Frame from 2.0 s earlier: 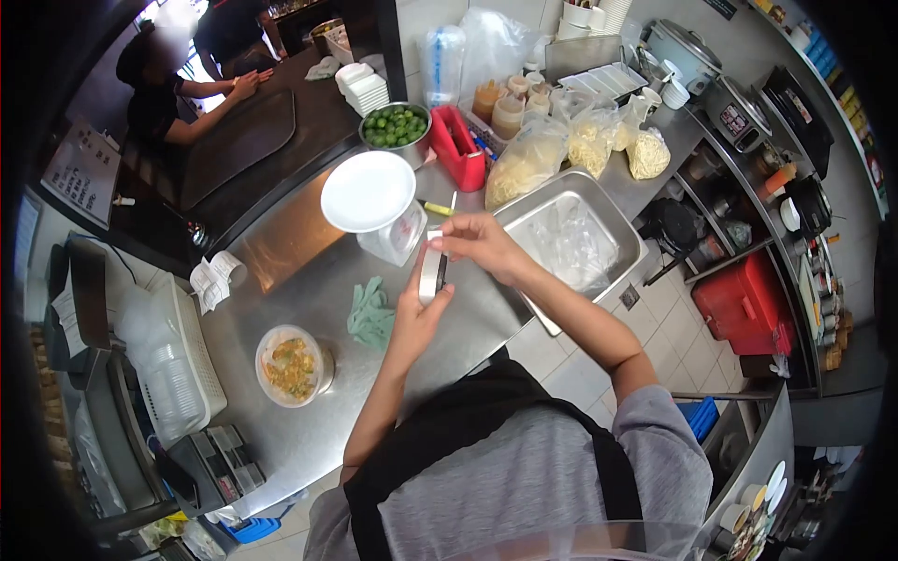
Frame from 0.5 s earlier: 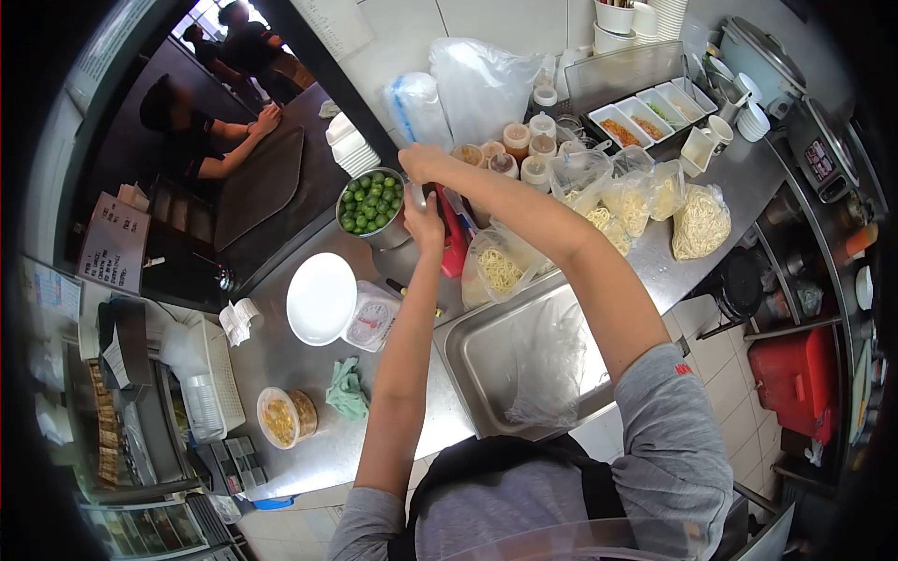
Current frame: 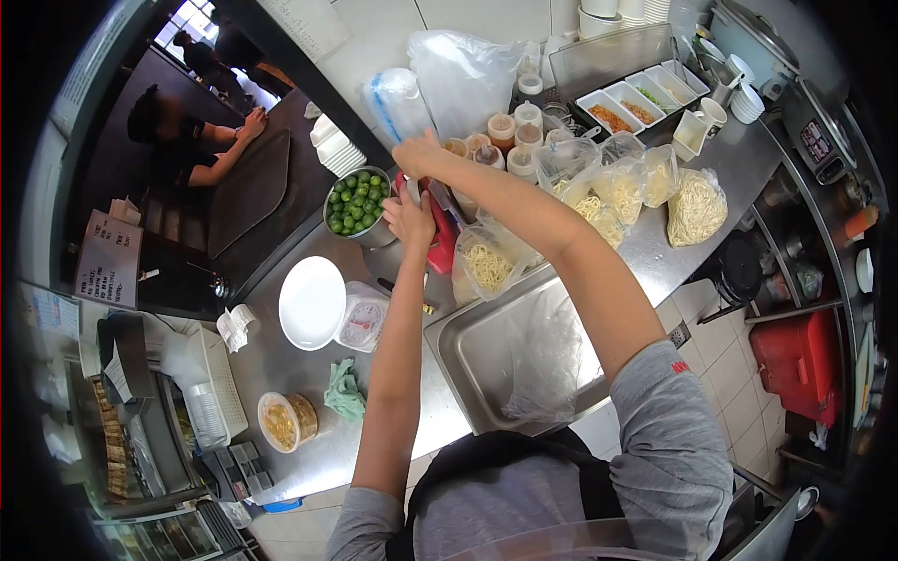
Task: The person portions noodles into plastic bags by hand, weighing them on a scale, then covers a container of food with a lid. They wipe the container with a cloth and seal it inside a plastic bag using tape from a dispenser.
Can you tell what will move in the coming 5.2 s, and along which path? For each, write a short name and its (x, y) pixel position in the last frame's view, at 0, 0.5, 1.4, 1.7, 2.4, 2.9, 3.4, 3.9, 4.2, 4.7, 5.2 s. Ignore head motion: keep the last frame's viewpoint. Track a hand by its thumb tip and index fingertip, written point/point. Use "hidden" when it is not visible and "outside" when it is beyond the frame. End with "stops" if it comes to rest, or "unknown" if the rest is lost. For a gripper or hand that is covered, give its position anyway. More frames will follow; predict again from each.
small scrap of clear tape: hidden hidden (433, 255) (440, 249) (451, 263) (461, 269) (411, 398) (340, 513) (331, 527) stops
left hand: (427, 195)/(400, 182) (396, 230)/(402, 228) (429, 252)/(435, 253) (426, 246)/(432, 245) (435, 253)/(435, 257) (435, 261)/(435, 265) (414, 408)/(416, 394) (342, 513)/(333, 505) (335, 529)/(331, 529) (338, 525)/(327, 527) (330, 519)/(324, 517)
right hand: (407, 168)/(403, 164) (418, 208)/(416, 205) (434, 278)/(420, 253) (456, 285)/(443, 263) (474, 327)/(457, 308) (506, 327)/(494, 313) (420, 405)/(411, 391) (339, 512)/(339, 507) (328, 525)/(328, 522) (334, 515)/(333, 513) (336, 523)/(336, 520)

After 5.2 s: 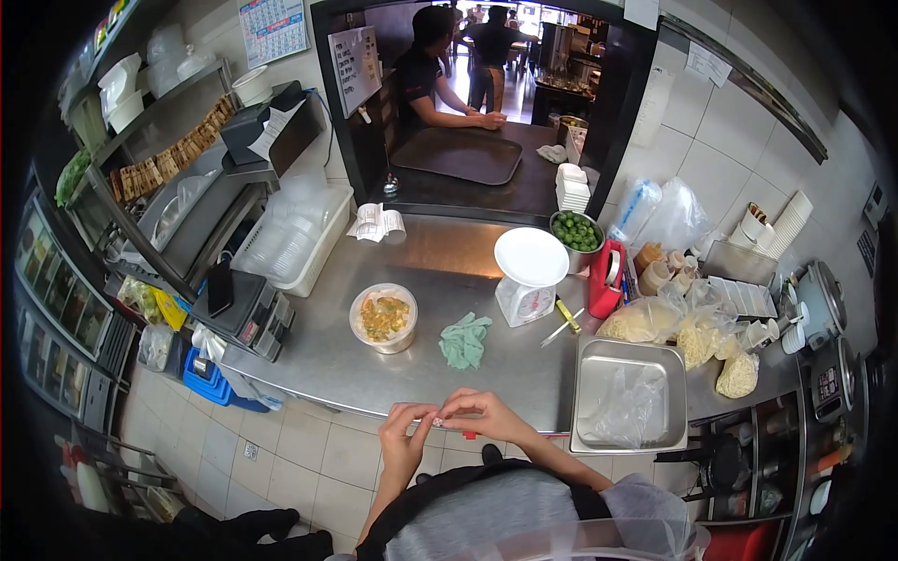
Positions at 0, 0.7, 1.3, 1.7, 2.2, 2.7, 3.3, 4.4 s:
small scrap of clear tape: (438, 419) (389, 429) (302, 411) (274, 398) (261, 345) (240, 339) (204, 347) (201, 345)
left hand: (433, 416)/(433, 410) (389, 435)/(389, 432) (295, 418)/(296, 407) (271, 401)/(266, 400) (258, 347)/(257, 341) (238, 336)/(239, 335) (204, 343)/(206, 342) (204, 348)/(203, 347)
right hand: (449, 421)/(444, 419) (396, 429)/(393, 426) (305, 406)/(305, 406) (279, 397)/(276, 397) (268, 341)/(265, 343) (244, 332)/(243, 327) (207, 347)/(204, 340) (203, 341)/(202, 338)

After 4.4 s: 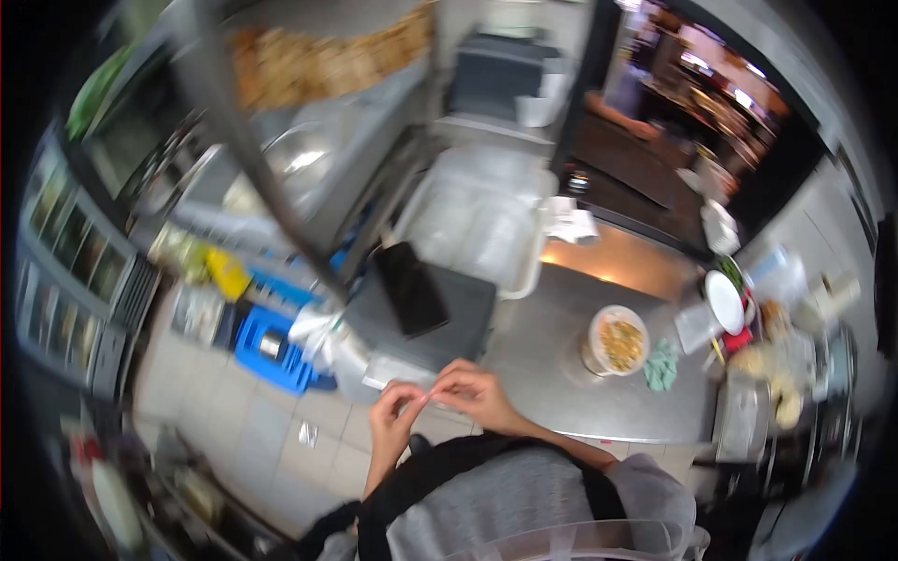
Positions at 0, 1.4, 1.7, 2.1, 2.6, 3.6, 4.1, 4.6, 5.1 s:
long strip of clear tape: hidden hidden hidden hidden hidden hidden (766, 356) (744, 385) (712, 347)
left hand: (425, 399)/(422, 397) (187, 327)/(199, 319) (281, 383)/(284, 383) (404, 447)/(403, 451) (562, 381)/(563, 373) (718, 384)/(711, 390) (747, 326)/(744, 335) (742, 340)/(740, 343) (714, 306)/(712, 284)
right hand: (440, 396)/(436, 390) (277, 229)/(290, 210) (285, 241)/(282, 215) (284, 292)/(316, 216) (654, 367)/(657, 360) (757, 334)/(763, 332) (764, 370)/(771, 368) (758, 417)/(758, 415) (715, 412)/(708, 410)

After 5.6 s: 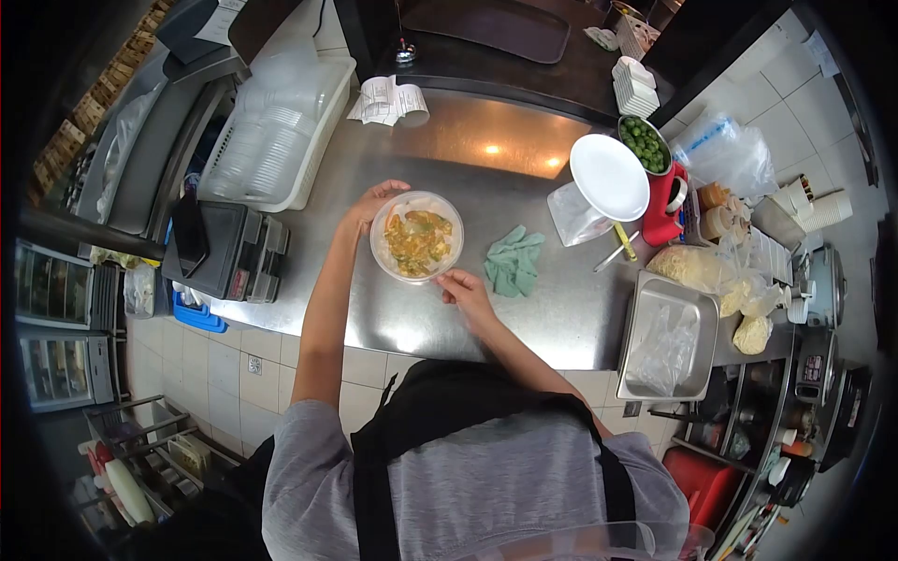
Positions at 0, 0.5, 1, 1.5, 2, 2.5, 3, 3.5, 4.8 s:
clear plastic bag: hidden hidden hidden hidden (757, 160) (799, 125) (792, 147) (548, 270) (361, 224)
green cloth: (514, 261) (514, 261) (513, 260) (532, 270) stops
long strip of clear tape: (417, 236) (424, 252) hidden hidden hidden hidden hidden hidden hidden
left hand: (404, 199)/(406, 186) (375, 243)/(367, 238) (368, 280)/(369, 270) (396, 284)/(357, 279) (403, 278)/(382, 263) (628, 244)/(646, 222) (705, 137)/(720, 127) (481, 309)/(494, 308) (322, 268)/(308, 238)
right hand: (440, 279)/(434, 280) (469, 254)/(465, 260) (525, 278)/(524, 264) (722, 166)/(723, 146) (790, 164)/(788, 160) (836, 104)/(832, 102) unknown

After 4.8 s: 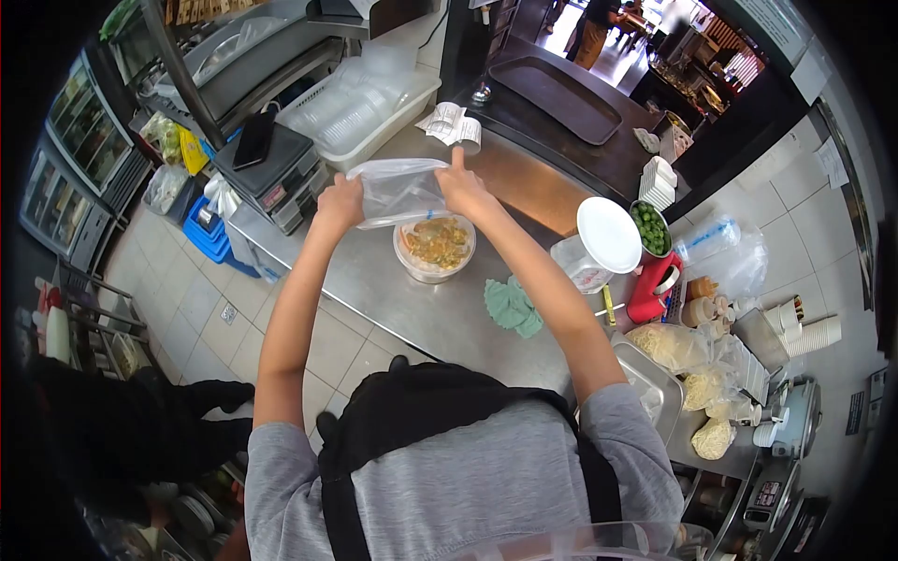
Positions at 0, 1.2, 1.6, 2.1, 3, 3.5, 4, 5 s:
round lidded plastic food container: (434, 244) (451, 283) (429, 269) (429, 270) (429, 271) (436, 274) (451, 274) (449, 272)
clear plastic bag: (398, 191) (402, 242) (420, 278) (424, 281) (439, 266) (437, 256) (452, 266) (441, 265)
left hand: (352, 210)/(353, 183) (389, 277)/(374, 235) (418, 310)/(408, 253) (386, 277)/(392, 268) (400, 278)/(388, 276) (392, 253)/(390, 225) (383, 251)/(393, 255) (426, 274)/(411, 253)
right hand: (438, 206)/(428, 181) (497, 293)/(494, 291) (465, 277)/(464, 276) (469, 282)/(466, 287) (481, 270)/(487, 270) (489, 237)/(501, 237) (521, 240)/(513, 244) (476, 256)/(484, 227)

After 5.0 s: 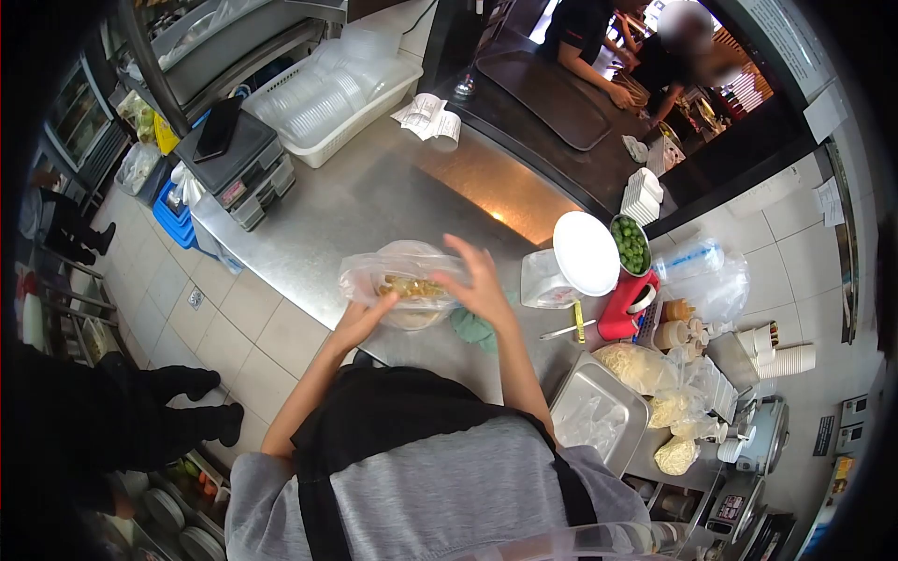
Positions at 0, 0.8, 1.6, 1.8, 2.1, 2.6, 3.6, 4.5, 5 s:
round lidded plastic food container: (411, 286) (406, 295) (399, 302) (396, 298) (390, 286) (394, 291) (406, 289) (401, 284) (400, 282)
left hand: (386, 290)/(372, 262) (422, 281)/(432, 266) (422, 275)/(413, 300) (415, 303)/(408, 311) (402, 288)/(411, 275) (389, 275)/(392, 262) (386, 243)/(397, 262) (412, 265)/(413, 261) (415, 251)/(409, 266)
right hand: (440, 275)/(451, 242) (426, 251)/(418, 243) (438, 280)/(435, 275) (429, 262)/(422, 259) (400, 253)/(393, 230) (399, 275)/(404, 240) (424, 265)/(415, 281) (415, 245)/(413, 248) (406, 277)/(415, 267)

